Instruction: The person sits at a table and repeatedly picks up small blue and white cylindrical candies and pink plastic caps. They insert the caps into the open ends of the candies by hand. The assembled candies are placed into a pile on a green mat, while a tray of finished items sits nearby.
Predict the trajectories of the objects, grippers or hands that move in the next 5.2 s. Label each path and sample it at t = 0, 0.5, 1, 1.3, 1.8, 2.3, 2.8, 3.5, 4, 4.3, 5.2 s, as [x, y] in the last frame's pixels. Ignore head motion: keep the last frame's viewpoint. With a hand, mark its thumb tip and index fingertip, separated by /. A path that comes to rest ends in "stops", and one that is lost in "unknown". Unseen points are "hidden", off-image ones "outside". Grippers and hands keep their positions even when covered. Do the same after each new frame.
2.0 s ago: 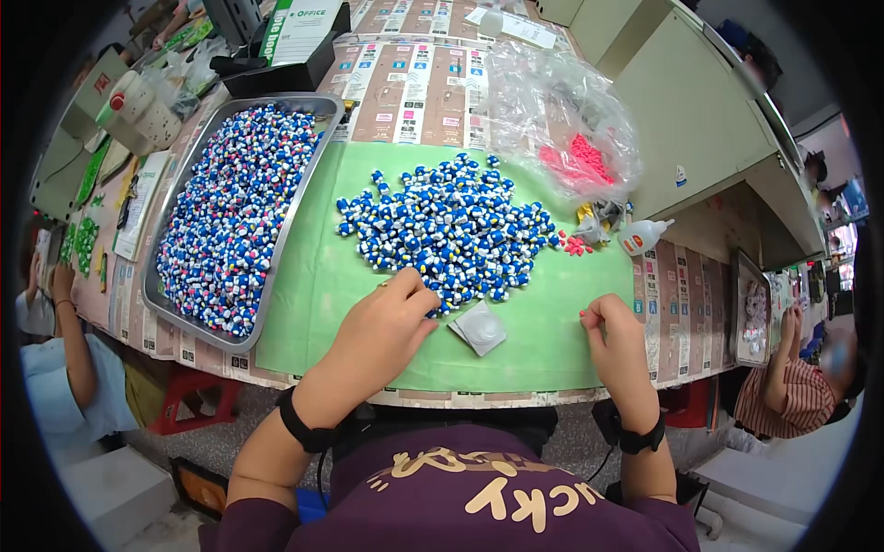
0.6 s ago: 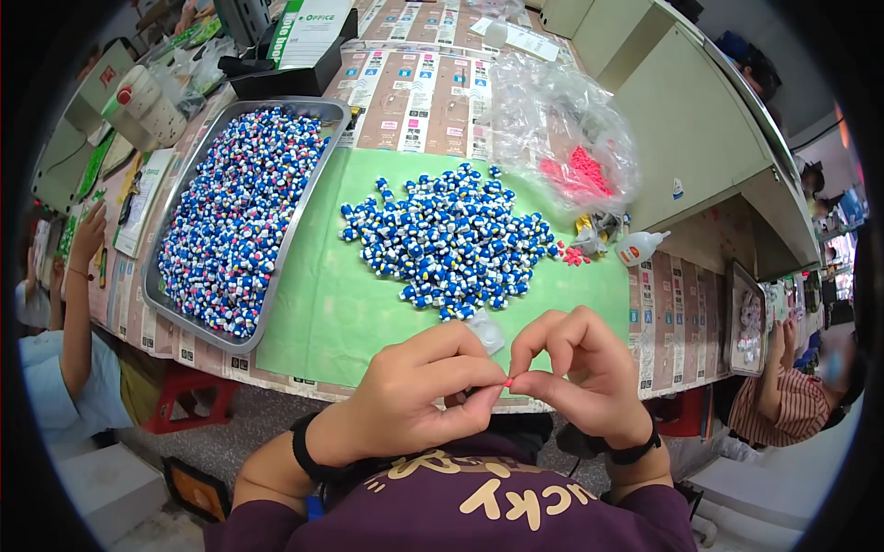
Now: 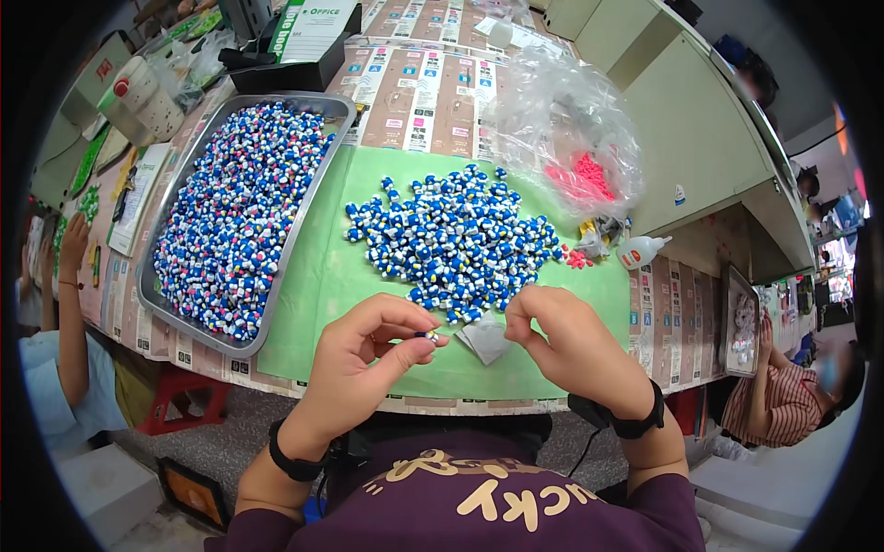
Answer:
small blue and white candy: [431, 337] [466, 332] [487, 344] [436, 338] hidden hidden hidden hidden hidden hidden hidden
small blue and white candy: hidden hidden hidden hidden hidden hidden [426, 311] [435, 315] [443, 319] [448, 321] [490, 330]
tiny pink plastic cap: [510, 357] [501, 335] [487, 354] hidden hidden hidden hidden hidden hidden hidden hidden
tiny pink plastic cap: hidden hidden hidden hidden hidden hidden [574, 324] [506, 353] hidden hidden [492, 340]
left hand: [428, 349]/[436, 324] [457, 351]/[460, 322] [480, 365]/[475, 351] [429, 351]/[420, 349] [311, 263]/[308, 238] [446, 335]/[447, 321] [423, 321]/[441, 306] [497, 359]/[503, 349] [479, 353]/[493, 333] [444, 337]/[449, 301] [482, 352]/[487, 330]
right hand: [527, 328]/[525, 327] [516, 332]/[548, 333] [491, 358]/[528, 365] [530, 345]/[568, 335] [589, 326]/[594, 323] [584, 330]/[589, 326] [581, 330]/[589, 324] [517, 361]/[546, 364] [524, 336]/[553, 334] [526, 328]/[523, 324] [499, 340]/[539, 349]

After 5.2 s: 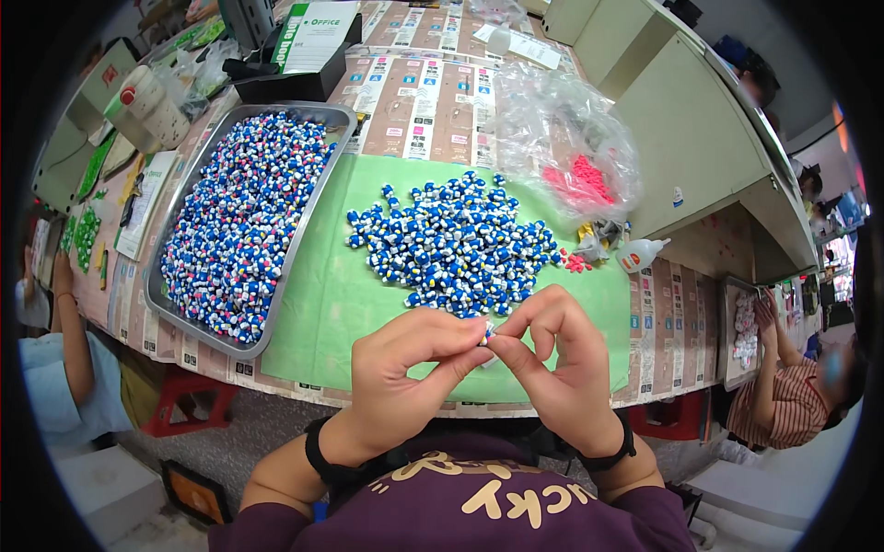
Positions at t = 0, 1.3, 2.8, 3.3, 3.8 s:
handful of pink plastic caps: hidden [576, 188] [638, 240] [592, 303] [587, 317]
pile of blue and white candies: [454, 244] [463, 240] [436, 233] [445, 242] [437, 243]
left hand: [479, 354]/[483, 332] [395, 264]/[379, 219] [515, 298]/[529, 269] [464, 279]/[468, 259] [387, 265]/[369, 207]
right hand: [495, 342]/[534, 351] [569, 202]/[576, 182] [609, 217]/[608, 257] [567, 292]/[580, 309] [566, 316]/[580, 316]

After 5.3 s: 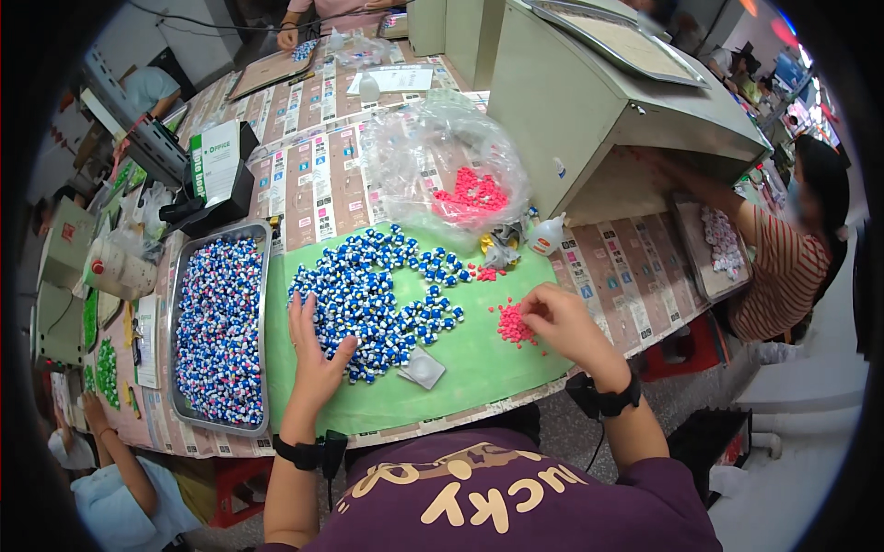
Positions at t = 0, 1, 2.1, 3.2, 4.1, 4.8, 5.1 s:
small blue and white candy: hidden [299, 356] hidden [369, 388] [379, 385] [367, 399] [232, 380]
tiny pink plastic cap: hidden hidden [424, 410] hidden [387, 386] [366, 405] hidden
left hand: [354, 339]/[310, 296] [303, 363]/[296, 345] [420, 422]/[419, 413] [369, 400]/[371, 377] [383, 401]/[368, 379] [367, 406]/[356, 401] [236, 388]/[225, 381]
right hand: [529, 320]/[530, 314] [522, 351]/[524, 348] [434, 413]/[445, 413] [448, 355]/[444, 356] [398, 386]/[412, 385] [433, 379]/[455, 363] [525, 337]/[522, 332]

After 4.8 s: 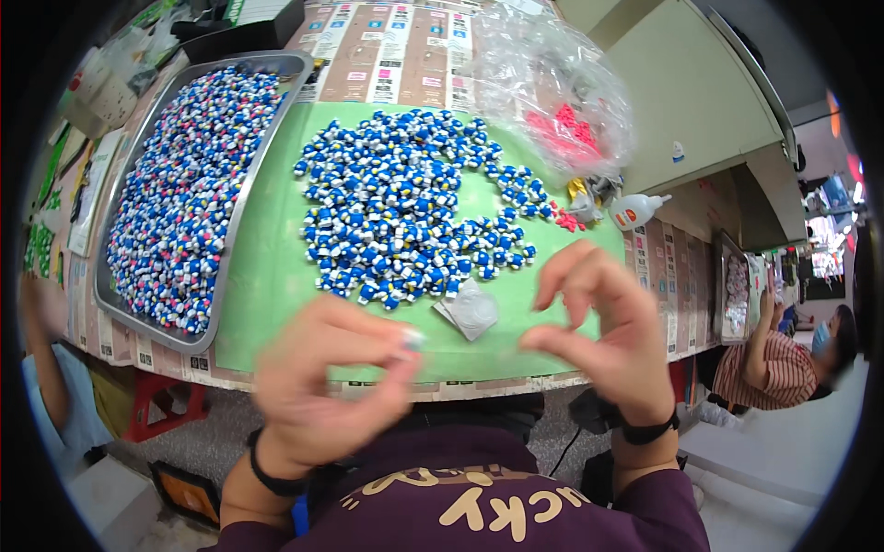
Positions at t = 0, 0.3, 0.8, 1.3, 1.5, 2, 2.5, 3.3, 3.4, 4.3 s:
small blue and white candy: [410, 341] [176, 259] hidden hidden hidden hidden hidden hidden hidden hidden
small blue and white candy: hidden hidden [389, 305] [388, 324] hidden hidden hidden [461, 328] [461, 329] [175, 261]
tiny pink plastic cap: hidden hidden hidden [530, 324] [501, 353] [499, 368] [489, 357] [471, 335] [470, 336] hidden
left hand: [400, 351]/[399, 341] [178, 274]/[165, 258] [390, 326]/[386, 306] [389, 328]/[396, 307] [440, 359]/[457, 337] [481, 382]/[487, 370] [430, 357]/[442, 331] [455, 355]/[443, 321] [456, 356]/[445, 325] [182, 281]/[163, 266]
right hand: [521, 332]/[571, 318] [588, 310]/[594, 303] [566, 313]/[570, 309] [538, 334]/[558, 338] [515, 367]/[534, 366] [509, 371]/[545, 371] [516, 306]/[528, 300] [485, 342]/[530, 357] [484, 343]/[528, 359] [582, 261]/[587, 257]

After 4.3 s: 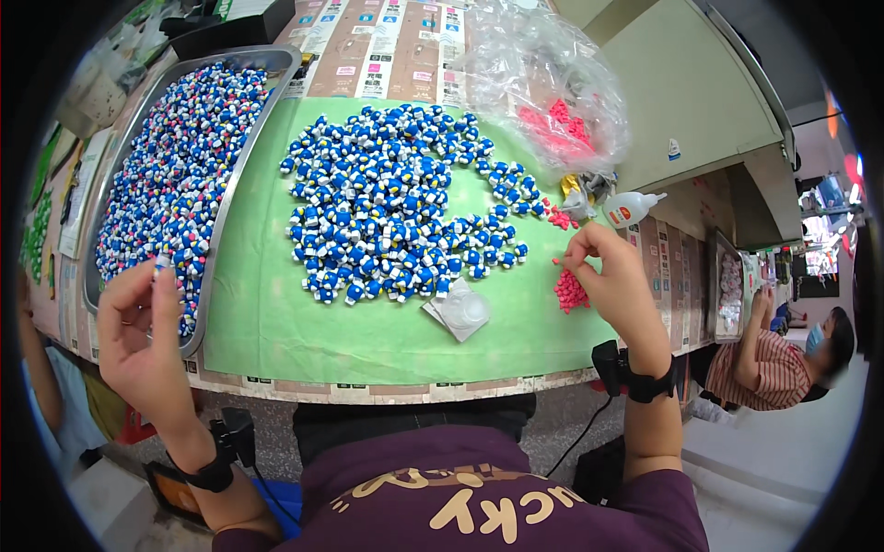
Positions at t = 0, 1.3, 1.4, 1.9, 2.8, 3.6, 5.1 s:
small blue and white candy: hidden hidden hidden [392, 311] [433, 335] hidden hidden
tiny pink plastic cap: [557, 261] [482, 362] [484, 360] [467, 356] [432, 347] hidden hidden
left hand: [170, 283]/[150, 267] [463, 367]/[471, 355] [453, 358]/[469, 348] [387, 332]/[391, 295] [432, 357]/[428, 341] [313, 309]/[310, 287] [455, 369]/[469, 357]
right hand: [574, 260]/[579, 255] [495, 366]/[520, 373] [497, 365]/[526, 369] [490, 296]/[501, 284] [449, 344]/[488, 334] [566, 259]/[577, 257] [490, 372]/[510, 371]

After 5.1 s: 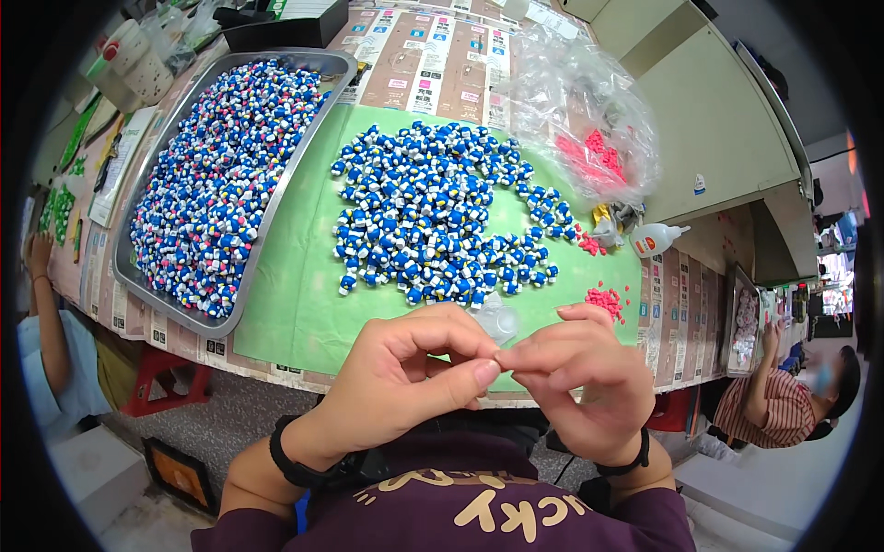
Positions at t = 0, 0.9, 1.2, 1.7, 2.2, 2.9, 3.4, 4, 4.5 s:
small blue and white candy: hidden hidden hidden [416, 318] [453, 322] [394, 329] hidden hidden hidden
tiny pink plastic cap: hidden [491, 361] [496, 359] [489, 348] [480, 336] [387, 339] hidden hidden hidden
left hand: [488, 373]/[502, 363] [473, 366]/[493, 358] [477, 367]/[496, 359] [409, 331]/[420, 303] [449, 346]/[436, 310] [396, 344]/[379, 334] [241, 259]/[227, 231] [333, 293]/[342, 269] [491, 363]/[502, 346]
right hand: [520, 379]/[541, 377] [506, 373]/[525, 376] [512, 374]/[527, 378] [535, 307]/[535, 303] [494, 337]/[547, 341] [539, 306]/[586, 307] [612, 280]/[615, 277] [599, 281]/[606, 278] [530, 349]/[555, 349]

